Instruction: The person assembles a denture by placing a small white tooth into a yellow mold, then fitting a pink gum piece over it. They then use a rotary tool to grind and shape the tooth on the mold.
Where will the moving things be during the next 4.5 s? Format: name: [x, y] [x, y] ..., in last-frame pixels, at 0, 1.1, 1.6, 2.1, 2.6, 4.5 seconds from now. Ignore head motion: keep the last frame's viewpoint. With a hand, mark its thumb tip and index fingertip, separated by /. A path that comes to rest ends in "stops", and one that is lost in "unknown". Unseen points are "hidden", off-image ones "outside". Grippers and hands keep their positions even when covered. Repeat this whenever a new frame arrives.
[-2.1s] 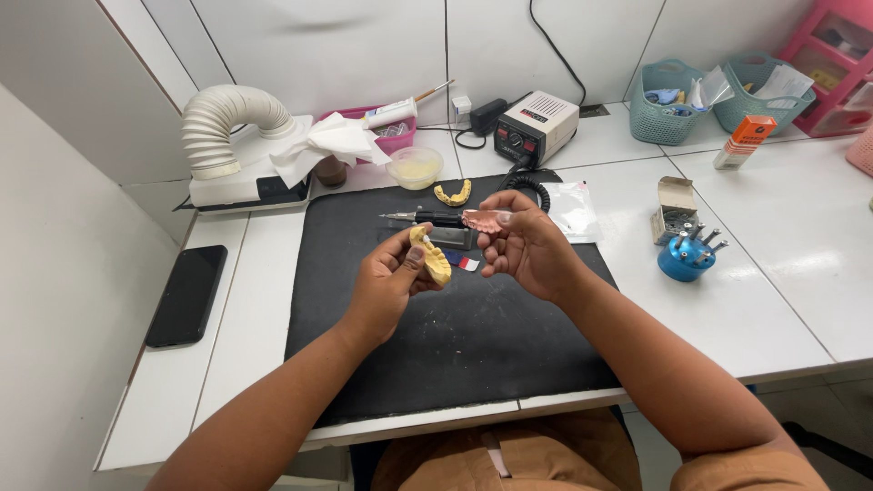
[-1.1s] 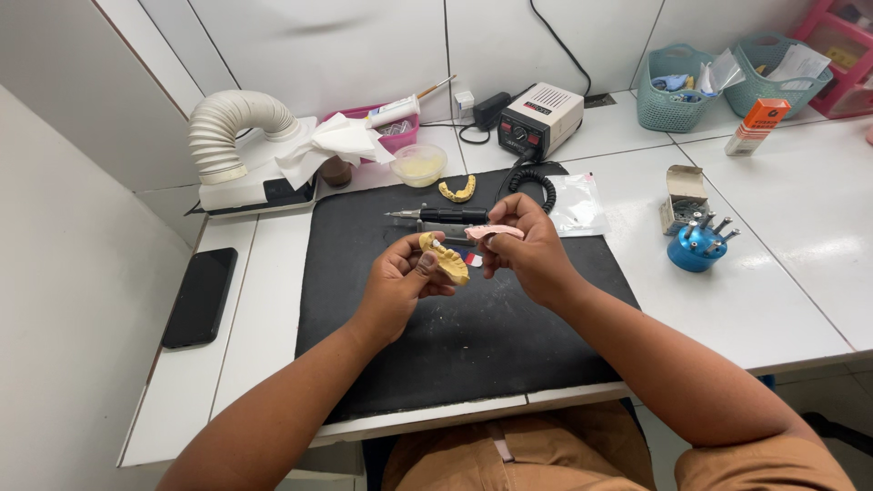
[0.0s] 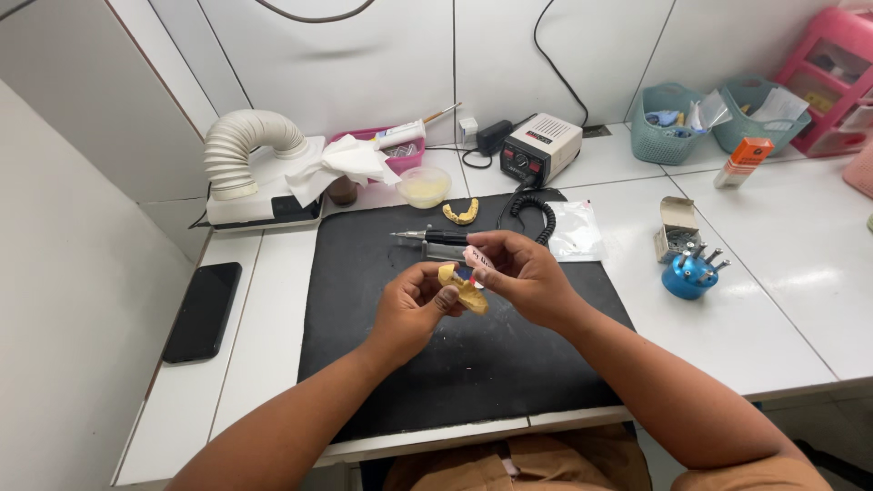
yellow half-arch dental mold: [464, 291] [463, 286] [454, 290] [446, 309] [451, 321] [449, 280]
pink gum piece: [479, 261] [473, 273] [461, 276] [449, 282] [446, 307] [437, 265]
left hand: [456, 289]/[461, 272] [451, 283]/[456, 267] [442, 275]/[447, 250] [442, 273]/[461, 273] [440, 280]/[472, 284] [452, 298]/[435, 251]
right hand: [476, 272]/[468, 243] [483, 272]/[459, 254] [468, 270]/[453, 255] [455, 290]/[445, 262] [467, 341]/[444, 286] [733, 386]/[766, 316]

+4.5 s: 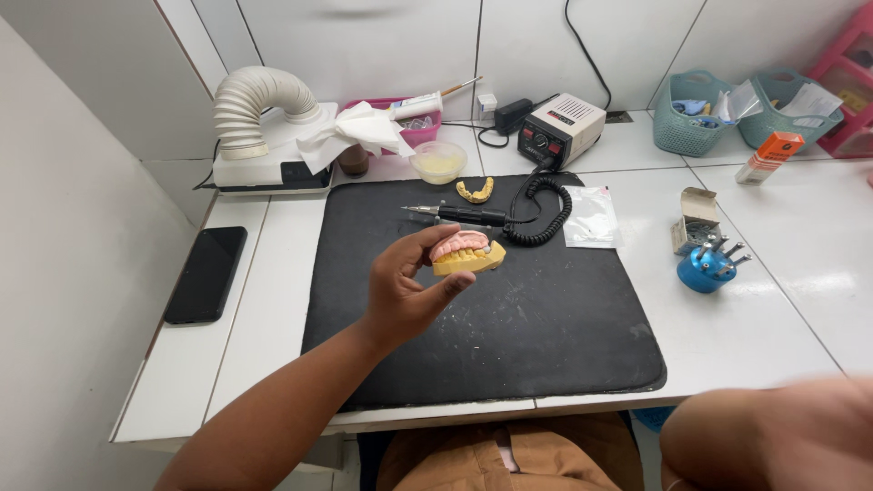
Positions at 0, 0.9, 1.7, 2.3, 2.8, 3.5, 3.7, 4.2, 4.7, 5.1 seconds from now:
yellow half-arch dental mold: [469, 261] [478, 277] [481, 298] [473, 316] [498, 288] [544, 284] [543, 289] [561, 317] [636, 234] [643, 229]
pink gum piece: [458, 244] [472, 258] [479, 282] [472, 300] [496, 267] [541, 257] [538, 262] [559, 293] [589, 215] [619, 226]
small white tooth: [487, 250] [499, 266] [503, 291] [494, 305] [522, 277] [579, 273] [576, 279] [599, 305] [644, 213] [637, 221]
left hand: [471, 280]/[457, 229] [479, 301]/[466, 238] [480, 320]/[483, 268] [461, 330]/[449, 295] [495, 300]/[478, 250] [526, 292]/[521, 225] [533, 299]/[522, 231] [568, 329]/[549, 250] [622, 274]/[596, 168] [604, 260]/[631, 185]
right hand: [793, 411]/[845, 342] [497, 294]/[502, 250] [490, 317]/[492, 273] [484, 335]/[483, 292] [501, 306]/[516, 252] [538, 303]/[598, 246] [534, 316]/[588, 253] [549, 336]/[608, 274] [611, 278]/[604, 209] [631, 273]/[623, 218]

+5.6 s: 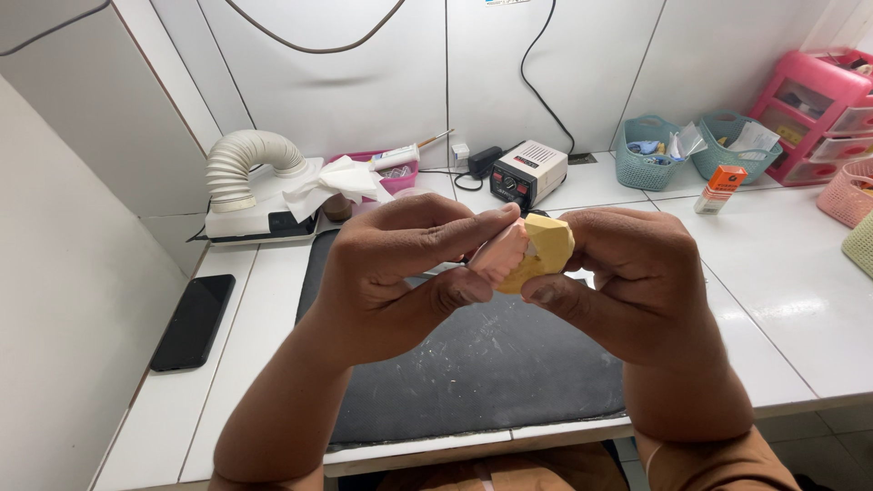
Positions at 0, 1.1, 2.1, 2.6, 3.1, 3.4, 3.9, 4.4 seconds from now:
yellow half-arch dental mold: [540, 251] [537, 245] [541, 231] [542, 236] [518, 261] [524, 268] [531, 260] [529, 262]
pink gum piece: [501, 252] [502, 239] [504, 225] [503, 235] [438, 230] [461, 256] [486, 264] [491, 264]
small white tooth: [531, 250] [530, 235] [536, 215] [535, 227] [541, 234] [548, 247] [519, 265] hidden
left hand: [496, 303]/[505, 219] [506, 280]/[517, 205] [503, 268]/[503, 196] [504, 273]/[511, 197] [437, 267]/[438, 183] [467, 308]/[465, 200] [493, 318]/[492, 212] [492, 303]/[499, 224]
right hand: [529, 293]/[527, 252] [534, 282]/[521, 242] [540, 253]/[520, 215] [541, 273]/[521, 234] [555, 257]/[506, 235] [563, 276]/[512, 259] [526, 302]/[518, 255] [520, 302]/[515, 259]

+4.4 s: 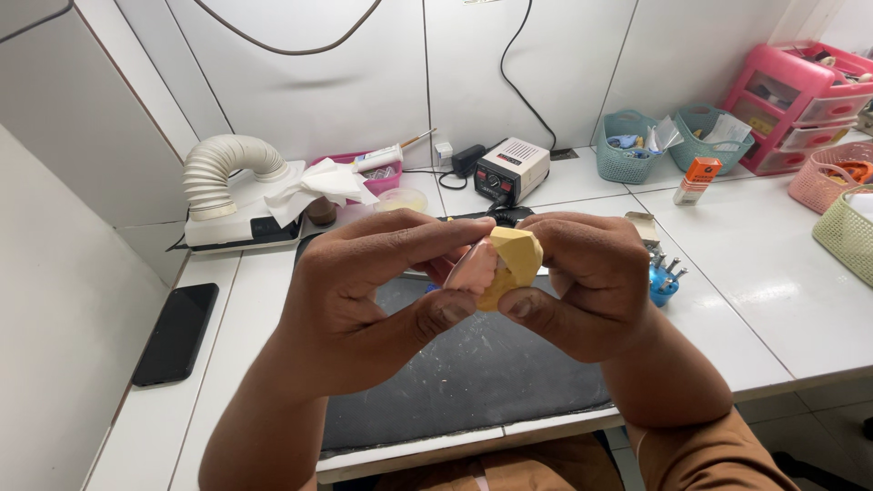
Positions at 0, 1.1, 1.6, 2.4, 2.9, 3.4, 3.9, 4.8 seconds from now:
yellow half-arch dental mold: [511, 265] [516, 253] [517, 252] [518, 228] [515, 235] [509, 232] [499, 223] [499, 228]
pink gum piece: [473, 269] [476, 251] [475, 248] [477, 225] [477, 233] [473, 232] [462, 214] [462, 221]
small white tooth: hidden [506, 242] [507, 237] [508, 215] [506, 225] [500, 220] [492, 203] [493, 210]
left hand: [476, 308]/[479, 228] [480, 286]/[485, 209] [481, 286]/[484, 205] [484, 262]/[479, 182] [477, 266]/[488, 193] [473, 265]/[480, 193] [466, 250]/[468, 177] [468, 258]/[465, 198]
right hand: [503, 305]/[498, 262] [514, 289]/[498, 239] [529, 287]/[494, 243] [520, 255]/[493, 220] [513, 261]/[490, 230] [513, 254]/[481, 224] [510, 233]/[471, 197] [505, 242]/[473, 207]

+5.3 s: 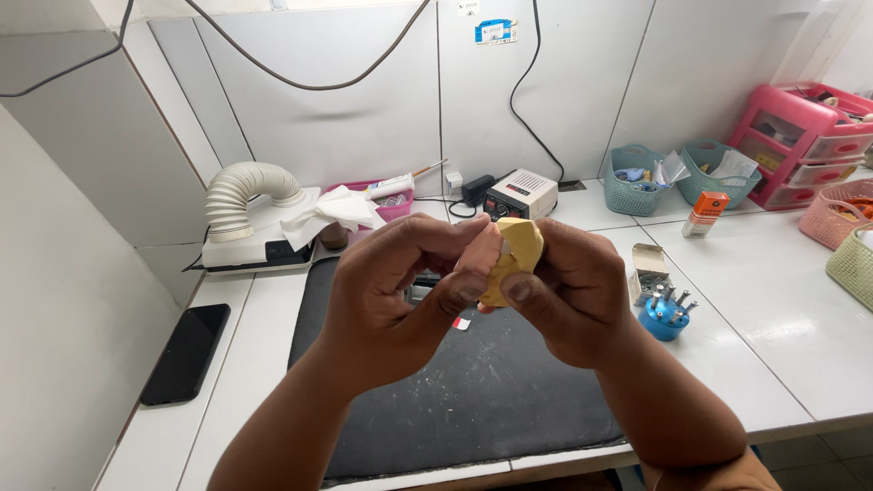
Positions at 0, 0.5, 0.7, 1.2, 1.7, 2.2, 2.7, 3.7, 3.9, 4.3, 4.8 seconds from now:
yellow half-arch dental mold: [513, 258] [515, 253] [517, 255] [529, 259] [531, 273] [517, 288] [481, 331] [460, 330] [461, 332] [451, 327] [442, 340]
pink gum piece: [479, 252] [484, 248] [486, 248] [450, 226] [391, 188] [428, 368] stops
small white tooth: [505, 247] [508, 238] [511, 239] [538, 225] [533, 241] [512, 266] [466, 314] [446, 327] [446, 329] [466, 304] [457, 321]
left hand: [486, 286]/[486, 231] [487, 276]/[481, 234] [485, 280]/[484, 238] [439, 243]/[449, 198] [404, 206]/[403, 154] [432, 383]/[424, 348] [424, 374]/[425, 329] [439, 341]/[438, 319] [440, 342]/[440, 320] [436, 334]/[431, 317] [426, 358]/[420, 341]
right hand: [514, 274]/[490, 250] [521, 271]/[490, 236] [527, 270]/[489, 239] [567, 235]/[513, 245] [560, 241]/[515, 283] [524, 262]/[511, 298] [482, 313]/[471, 341] [450, 336]/[452, 323] [449, 336]/[453, 324] [466, 309]/[470, 303] [460, 328]/[464, 320]

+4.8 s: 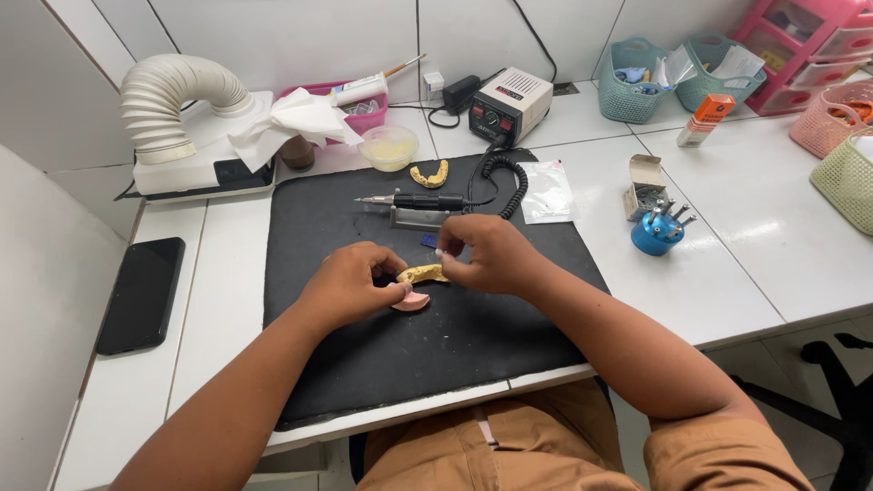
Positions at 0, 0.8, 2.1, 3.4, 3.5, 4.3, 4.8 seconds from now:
small white tooth: [439, 252] [432, 272] [374, 234] [368, 256] [369, 259] [397, 264] [410, 280]
black rotary tool handpiece: [419, 202] [419, 202] [415, 172] [488, 108] [485, 99] [462, 234] [457, 282]
left hand: [407, 294]/[399, 275] [417, 274]/[428, 271] [370, 239]/[373, 236] [368, 267]/[367, 255] [366, 270]/[366, 258] [399, 270]/[396, 259] [412, 292]/[404, 281]
right hand: [443, 260]/[447, 251] [438, 278]/[438, 267] [410, 186]/[405, 163] [475, 111]/[484, 103] [466, 97]/[482, 101] [453, 236]/[444, 252] [430, 299]/[450, 292]

